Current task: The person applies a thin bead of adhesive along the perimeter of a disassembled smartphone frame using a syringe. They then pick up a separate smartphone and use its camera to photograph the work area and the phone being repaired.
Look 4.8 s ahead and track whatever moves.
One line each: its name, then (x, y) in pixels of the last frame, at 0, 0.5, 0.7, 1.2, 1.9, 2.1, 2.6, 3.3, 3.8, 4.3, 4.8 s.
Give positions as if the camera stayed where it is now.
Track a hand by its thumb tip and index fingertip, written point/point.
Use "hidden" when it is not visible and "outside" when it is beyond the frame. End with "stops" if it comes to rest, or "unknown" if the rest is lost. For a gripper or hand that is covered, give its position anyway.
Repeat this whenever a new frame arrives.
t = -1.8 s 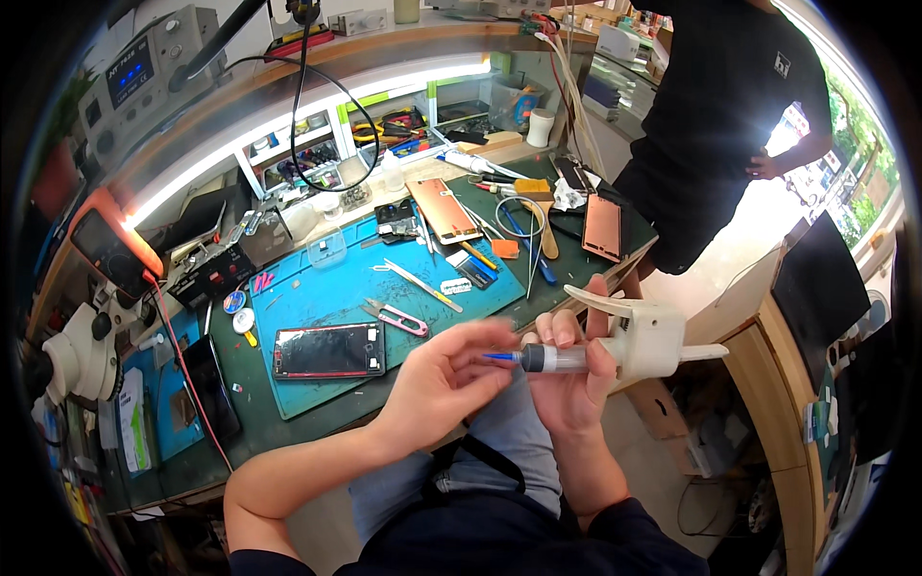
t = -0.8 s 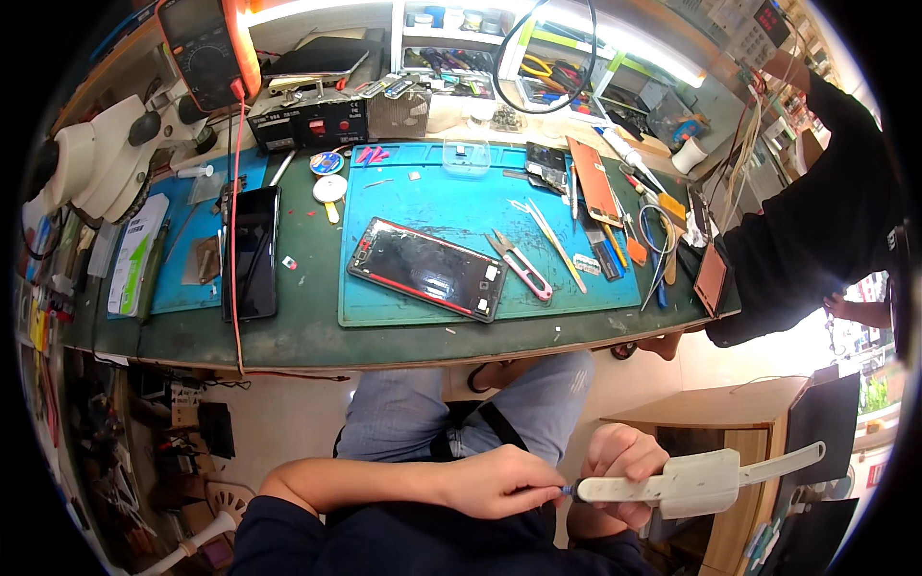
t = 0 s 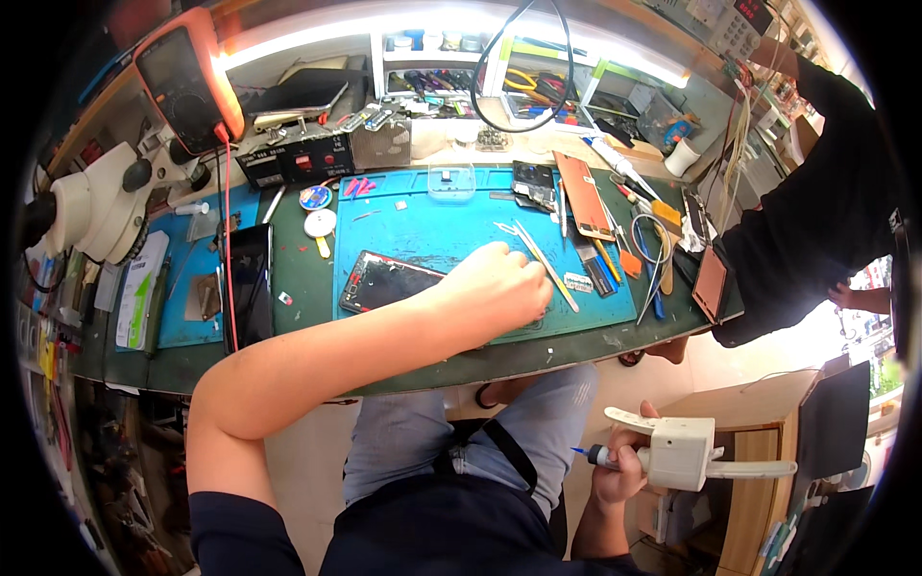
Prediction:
white adhesive dispenser gun with syringe: (674, 454) (674, 456) (642, 436) (598, 444) (714, 419) (730, 399) (757, 353) (750, 345) (743, 329) (733, 322) (725, 327)
black smartphone frame with red edges: (395, 282) (395, 282) (395, 282) (395, 282) (395, 282) (395, 282) (428, 317) (425, 355) (415, 346) (399, 322) (394, 321)
left hand: (514, 303)/(521, 292) (330, 280)/(331, 265) (296, 308)/(309, 290) (516, 498)/(501, 464) (469, 393)/(476, 342) (429, 353)/(449, 276) (408, 363)/(465, 334) (365, 392)/(411, 365) (349, 393)/(383, 371) (411, 433)/(276, 295) (403, 389)/(300, 298)
right hand: (624, 449)/(646, 397) (628, 452)/(649, 408) (594, 436)/(617, 391) (611, 433)/(627, 396) (662, 416)/(676, 378) (686, 411)/(704, 332) (736, 340)/(739, 318) (721, 329)/(728, 310) (711, 315)/(720, 295) (703, 312)/(714, 259) (695, 319)/(702, 268)

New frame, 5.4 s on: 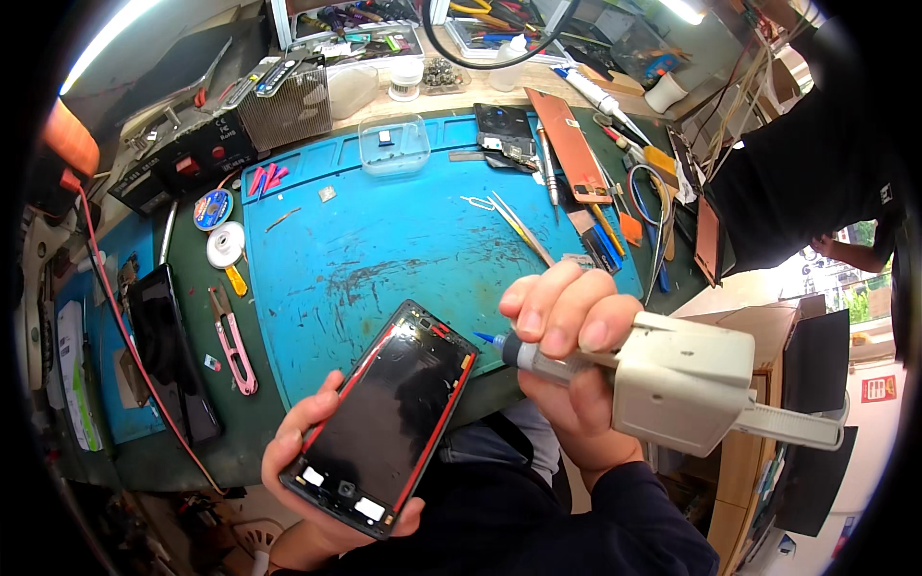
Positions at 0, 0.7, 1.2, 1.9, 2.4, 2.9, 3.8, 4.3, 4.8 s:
white adhesive dispenser gun with syringe: (666, 382) (623, 381) (624, 378) (623, 379) (623, 387) (626, 395) (636, 407) (637, 414) (649, 406)
left hand: (434, 512)/(284, 430) (453, 511)/(298, 441) (454, 511)/(300, 439) (453, 513)/(302, 441) (454, 514)/(294, 442) (459, 514)/(290, 448) (459, 515)/(281, 455) (459, 513)/(287, 455) (460, 510)/(294, 460)
right hand: (571, 406)/(586, 347) (509, 392)/(515, 348) (509, 389)/(518, 348) (502, 381)/(516, 351) (520, 418)/(521, 362) (531, 436)/(521, 366) (529, 448)/(529, 377) (529, 451)/(531, 382) (539, 445)/(550, 379)

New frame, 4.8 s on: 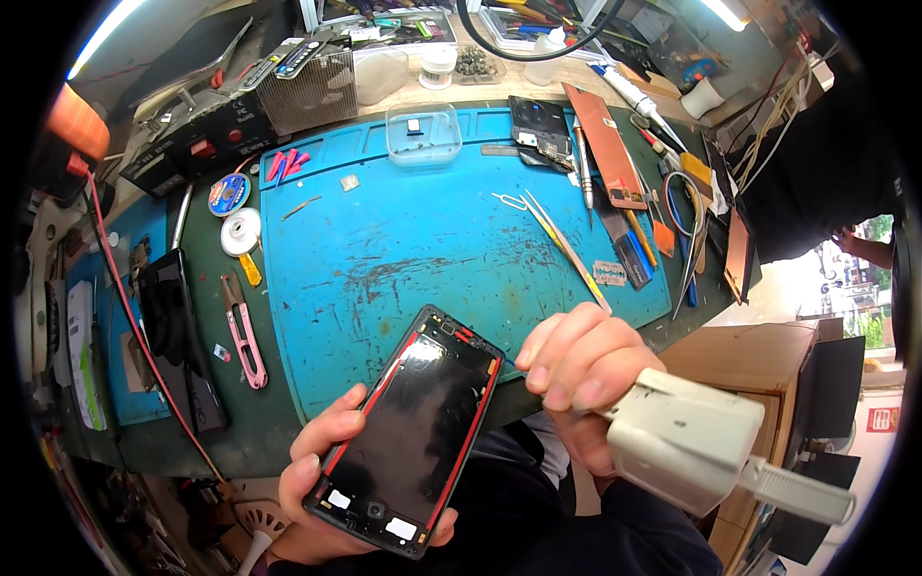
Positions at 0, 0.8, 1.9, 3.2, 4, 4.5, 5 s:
white adhesive dispenser gun with syringe: (674, 438) (754, 408) (532, 448) (542, 452) (566, 455) (574, 459) (580, 463)
black smartphone frame with red edges: (408, 429) (453, 441) (435, 447) (435, 445) (435, 439) stops
left hand: (467, 518)/(302, 464) (456, 470)/(489, 471) (431, 490)/(449, 461) (442, 486)/(455, 461) (447, 485)/(458, 457) stops
right hand: (558, 467)/(577, 402) (698, 416)/(732, 299) (411, 443)/(429, 377) (406, 422)/(425, 390) (425, 422)/(443, 401) (432, 420)/(449, 407) (442, 437)/(459, 414)

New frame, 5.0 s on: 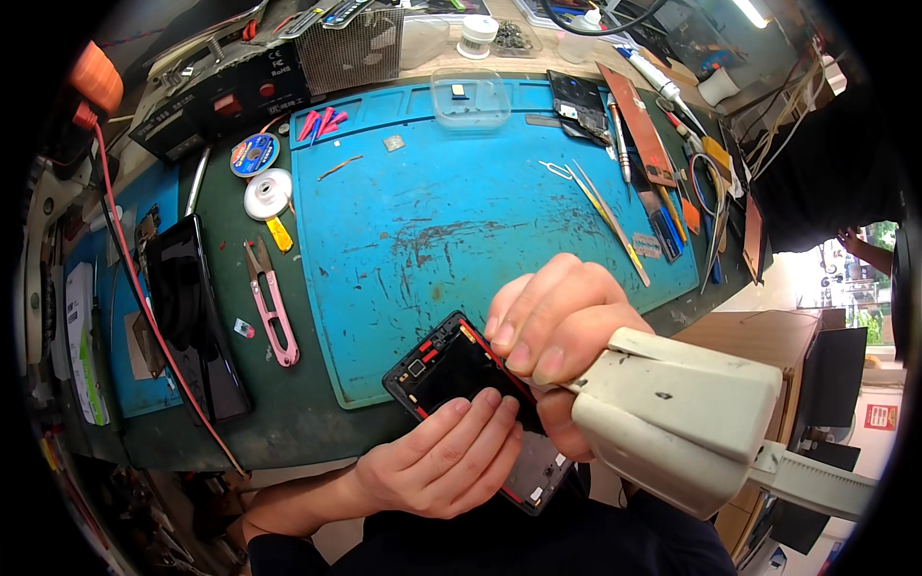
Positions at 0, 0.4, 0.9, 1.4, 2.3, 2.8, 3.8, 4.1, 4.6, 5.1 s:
white adhesive dispenser gun with syringe: (668, 418) (672, 426) (676, 435) (682, 444) (696, 458) (700, 460) (707, 469) (708, 472) (709, 477) (708, 481)
right hand: (522, 405)/(543, 377) (532, 421)/(554, 385) (552, 453)/(559, 400) (571, 475)/(572, 411) (590, 479)/(593, 433) (596, 492)/(603, 437) (618, 490)/(620, 451) (627, 501)/(622, 454) (633, 502)/(628, 464) (631, 494)/(634, 469)

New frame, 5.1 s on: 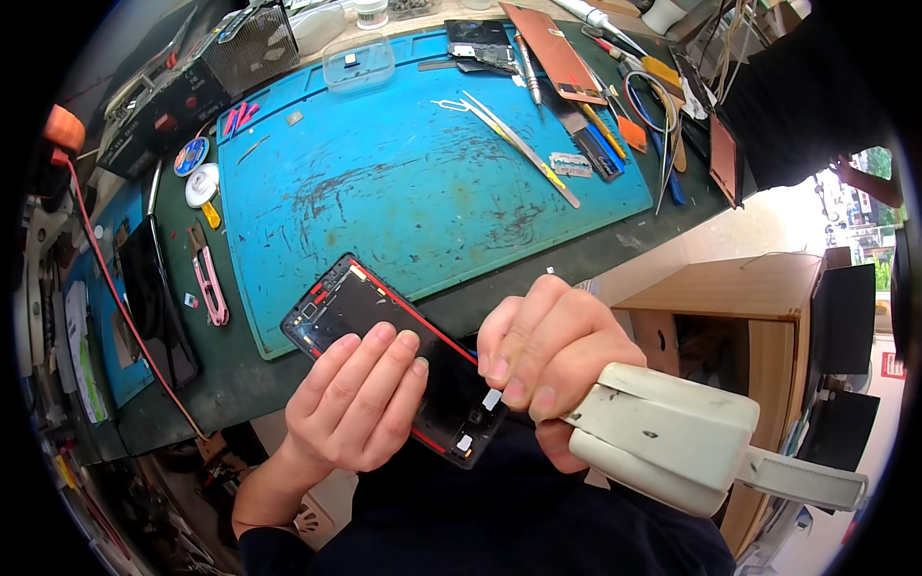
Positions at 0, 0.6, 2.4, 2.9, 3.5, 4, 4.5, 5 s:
white adhesive dispenser gun with syringe: (654, 436) (662, 445) (680, 455) (681, 456) (674, 440) (694, 387) (583, 341) (579, 363)
black smartphone frame with red edges: (395, 357) (395, 359) (400, 358) (400, 359) (401, 353) (402, 348) (368, 315) (294, 410)
right hand: (536, 447)/(541, 414) (551, 453)/(553, 423) (587, 489)/(578, 435) (578, 474)/(580, 437) (556, 445)/(563, 417) (624, 465)/(584, 374) (517, 426)/(483, 325) (524, 473)/(440, 398)

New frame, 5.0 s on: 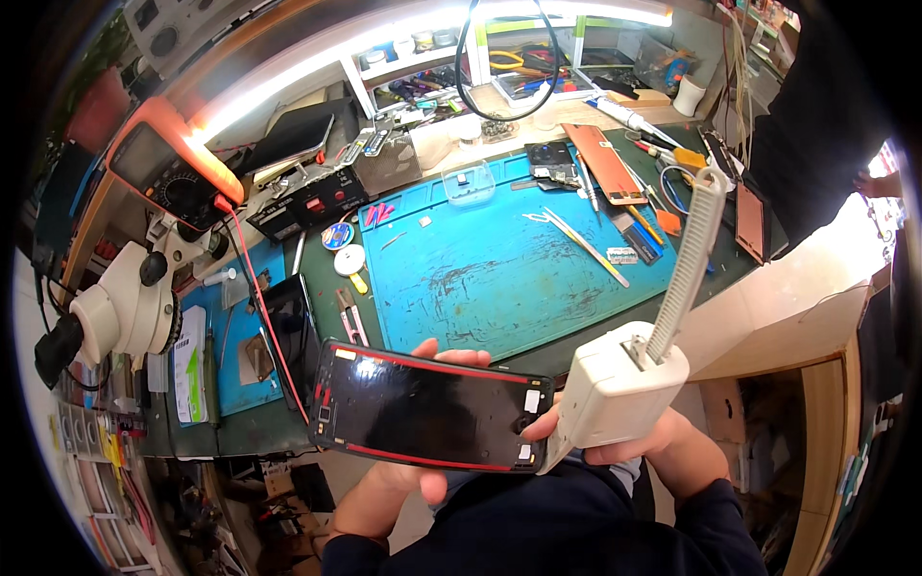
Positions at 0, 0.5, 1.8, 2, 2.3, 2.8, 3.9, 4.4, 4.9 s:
white adhesive dispenser gun with syringe: (622, 386) (723, 304) (589, 307) (596, 306) (593, 310) (590, 324) (600, 342) (607, 353) hidden
black smartphone frame with red edges: (432, 410) (424, 411) (416, 404) (417, 403) (420, 412) (426, 427) (451, 442) (451, 444) (445, 451)
left hand: (429, 512)/(431, 335) (485, 455)/(422, 352) (460, 472)/(414, 350) (459, 473)/(414, 349) unknown
right hand: (584, 468)/(530, 412) (670, 374)/(653, 273) (532, 339)/(531, 304) (535, 337)/(536, 305) (529, 335)/(533, 307) (523, 353)/(526, 325) (530, 367)/(530, 340) (536, 371)/(533, 350) unknown

